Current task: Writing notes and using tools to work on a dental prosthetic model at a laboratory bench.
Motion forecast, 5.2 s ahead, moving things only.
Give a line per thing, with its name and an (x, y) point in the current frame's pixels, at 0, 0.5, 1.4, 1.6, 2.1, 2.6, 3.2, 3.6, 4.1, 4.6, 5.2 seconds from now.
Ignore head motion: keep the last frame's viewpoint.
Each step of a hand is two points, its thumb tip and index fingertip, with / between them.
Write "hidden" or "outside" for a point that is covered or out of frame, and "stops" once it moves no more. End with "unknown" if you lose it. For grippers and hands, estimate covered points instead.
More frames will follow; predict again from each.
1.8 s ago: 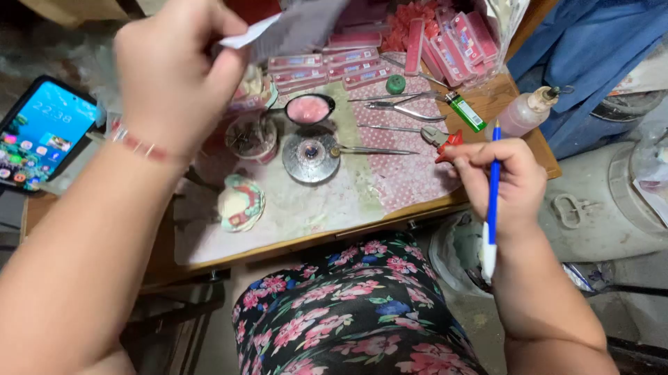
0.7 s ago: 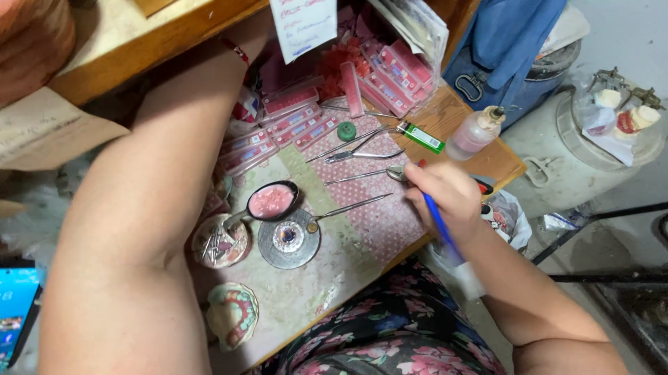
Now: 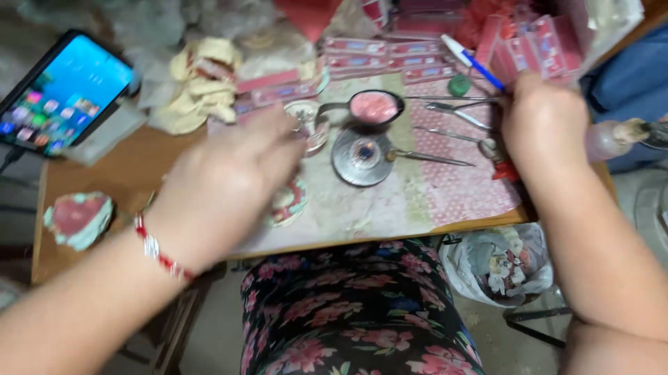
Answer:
blue and white pen: (477, 67) (462, 88) stops
red and black wire cutters: (503, 165) (503, 165) (503, 165) (503, 165) (503, 165) (503, 165) (503, 165) (503, 165) hidden hidden (423, 286)
wooden drawer with hand tools: hidden hidden hidden hidden hidden hidden (456, 273) (450, 303) stops
wooden drawer with wires and small supplies: hidden hidden hidden hidden hidden hidden (260, 278) (240, 316) outside stops
coil of thin metal wire: hidden hidden hidden hidden hidden hidden hidden (226, 311) (226, 311) (234, 313) (140, 334)
left hand: (283, 165)/(297, 141) (249, 273)/(257, 265) (260, 229)/(243, 209) (274, 230)/(262, 213) (281, 226)/(269, 217) (239, 280)/(219, 283) (250, 276)/(247, 266) (261, 324)/(253, 312) outside (218, 366)/(205, 372) outside
right hand: (501, 96)/(526, 97) (444, 155)/(444, 148) (445, 174)/(445, 186) (437, 177)/(437, 190) (404, 195)/(407, 207) (459, 239)/(467, 240) (478, 341)/(471, 323) (505, 352)/(501, 346) unknown

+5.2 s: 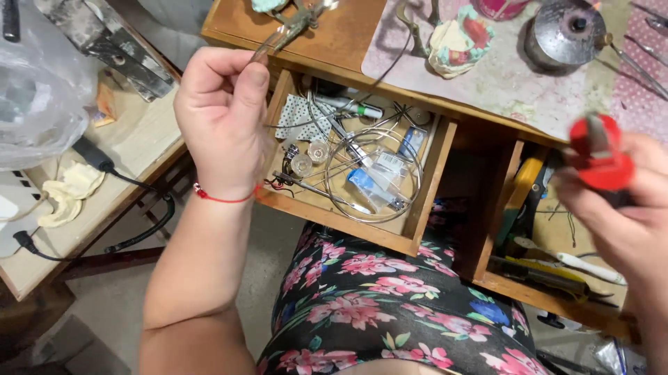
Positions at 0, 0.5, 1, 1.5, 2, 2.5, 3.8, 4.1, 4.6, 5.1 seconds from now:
red and black wire cutters: (602, 161) (523, 41) (535, 58) (495, 88) (515, 66) (549, 113) (556, 85) (489, 134) (514, 105) (423, 165)
coil of thin metal wire: (329, 57) (384, 127) (402, 136) (386, 132) (381, 123) (394, 97) (400, 130) (409, 168) (384, 152) (273, 125)
left hand: (262, 66)/(253, 64) (279, 100)/(306, 71) (341, 125)/(338, 105) (345, 125)/(345, 113) (295, 74)/(298, 57) (309, 55)/(317, 44) (358, 138)/(380, 114) (423, 167)/(415, 174) (355, 174)/(374, 178) (350, 178)/(364, 138)
right hand: (564, 185)/(569, 157) (469, 92)/(471, 76) (479, 110)/(487, 95) (459, 137)/(457, 127) (478, 121)/(475, 102) (478, 119)/(501, 88) (490, 154)/(496, 135) (443, 176)/(449, 159) (466, 145)/(473, 115) (459, 196)/(417, 183)

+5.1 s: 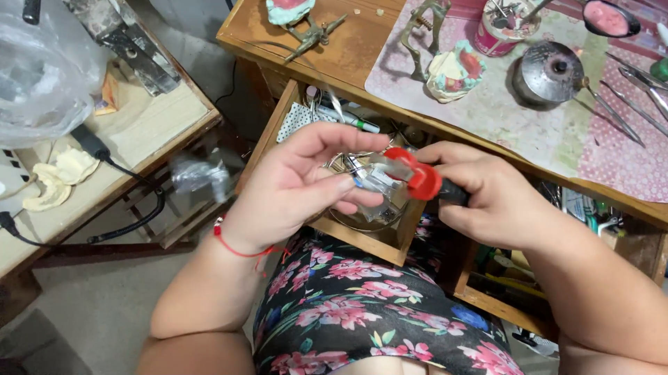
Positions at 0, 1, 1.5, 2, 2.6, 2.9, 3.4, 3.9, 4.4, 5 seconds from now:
red and black wire cutters: (417, 175) (405, 172) (405, 170) (405, 170) (413, 223) (438, 240) (594, 250) (573, 250) hidden hidden
wooden drawer with hand tools: (553, 260) (553, 260) (553, 260) (553, 260) (553, 260) (553, 260) (553, 260) (579, 264) (612, 174) (662, 123)
wooden drawer with wires and small supplies: (336, 175) (336, 175) (336, 175) (336, 175) (336, 175) (336, 175) (336, 175) (348, 164) (401, 129) hidden
coil of thin metal wire: (282, 125) (318, 140) (320, 140) (319, 142) (308, 179) (312, 175) (343, 152) (345, 147) hidden hidden
small steel pliers: (647, 85) (647, 85) (647, 85) (647, 85) (647, 85) (647, 85) (647, 85) (647, 85) (647, 85) (660, 103)
left hand: (351, 179)/(367, 144) (362, 181)/(379, 152) (365, 181)/(381, 153) (365, 182)/(378, 153) (385, 213)/(376, 232) (390, 230)/(385, 244) (372, 210)/(359, 212) (334, 212)/(325, 204) (375, 101)/(366, 103) (436, 86)/(423, 96)
right hand: (447, 207)/(410, 192) (439, 200)/(410, 198) (440, 200)/(412, 197) (440, 199)/(410, 197) (433, 227)/(419, 204) (458, 242)/(446, 219) (589, 294)/(604, 244) (544, 351)/(593, 275) (584, 209)/outside outside

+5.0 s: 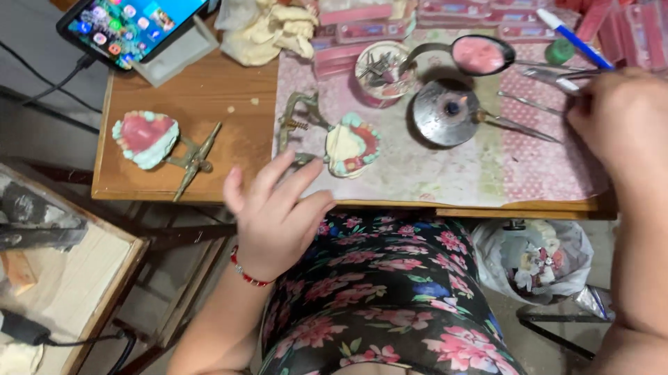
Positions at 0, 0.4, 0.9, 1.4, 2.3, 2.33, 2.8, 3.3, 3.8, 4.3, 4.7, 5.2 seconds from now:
small steel pliers: (562, 80) (607, 170) (433, 189) (468, 197) (417, 228) (416, 228) (419, 233) (428, 241) (420, 256) (420, 260) (420, 265) (425, 212)
short piece of wire: hidden hidden (392, 211) (410, 217) (393, 225) (393, 225) (398, 231) (410, 241) (410, 262) (411, 265) (410, 269) (401, 258)
left hand: (331, 195)/(325, 202) (341, 172)/(340, 191) (378, 210)/(385, 206) (400, 226)/(395, 202) (392, 241)/(383, 240) (393, 242)/(383, 240) (399, 246)/(389, 244) (406, 252)/(404, 243) (407, 278)/(406, 268) (408, 282)/(406, 275) (404, 280)/(405, 273) (392, 266)/(398, 267)
right hand: (585, 104)/(599, 103) (641, 184)/(613, 174) (395, 222)/(396, 208) (430, 219)/(427, 207) (420, 233)/(400, 233) (420, 232)/(401, 234) (420, 234)/(401, 236) (424, 238)/(407, 255) (398, 262)/(395, 253) (405, 261)/(403, 260) (400, 263)/(399, 271) (402, 257)/(407, 257)

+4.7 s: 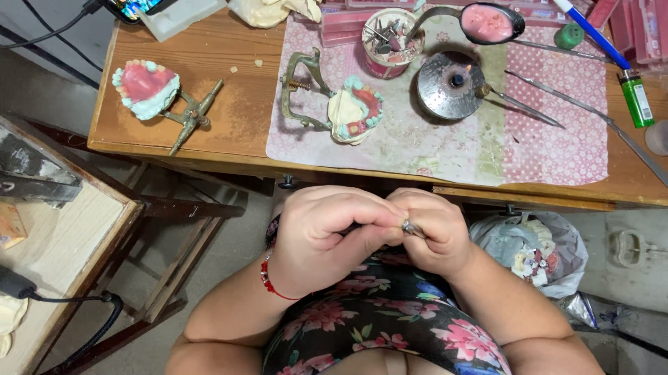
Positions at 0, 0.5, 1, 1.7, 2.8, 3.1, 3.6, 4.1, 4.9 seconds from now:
small steel pliers: (413, 229) (423, 178) (427, 183) (399, 203) (397, 200) (399, 199) (401, 201) (397, 218) (398, 226)
short piece of wire: (403, 224) (394, 216) (377, 190) (380, 182) (381, 181) (382, 181) (385, 186) (381, 199) (379, 208)
left hand: (395, 227)/(397, 221) (384, 216)/(391, 221) (368, 192)/(366, 191) (371, 186)/(367, 181) (374, 183)/(370, 182) (376, 184)/(372, 181) (389, 197)/(389, 174) (381, 203)/(386, 190) (379, 209)/(378, 202)
right hand: (393, 222)/(391, 233) (396, 219)/(401, 221) (387, 221)/(389, 210) (393, 235)/(367, 213) (392, 218)/(369, 210) (395, 212)/(375, 213) (399, 209)/(380, 217) (388, 228)/(377, 245) (388, 237)/(380, 254)

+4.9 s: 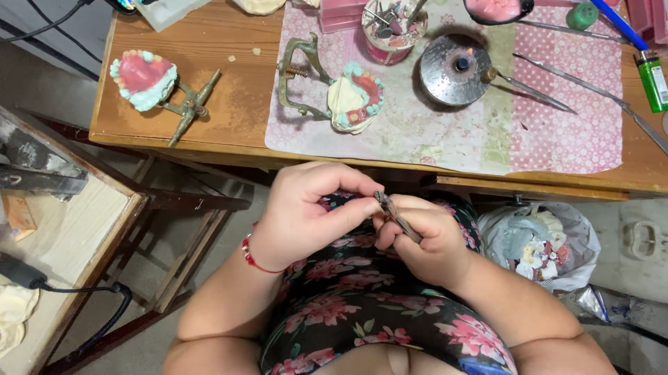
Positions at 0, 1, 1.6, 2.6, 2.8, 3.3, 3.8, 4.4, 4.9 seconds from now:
small steel pliers: (398, 217) (409, 201) (542, 138) stops
short piece of wire: (378, 199) (380, 181) (386, 178) (365, 109) stops
left hand: (377, 199)/(376, 192) (370, 176)/(375, 179) (374, 176)/(377, 175) (361, 114)/(354, 111) (361, 112)/(352, 111) (359, 107)/(350, 110) (357, 107)/(342, 113) (354, 103)/(342, 110) (352, 100)/(344, 102)
right hand: (388, 228)/(379, 245) (401, 213)/(384, 211) (478, 171)/(493, 170) (371, 123)/(369, 92) (371, 120)/(370, 93) stops

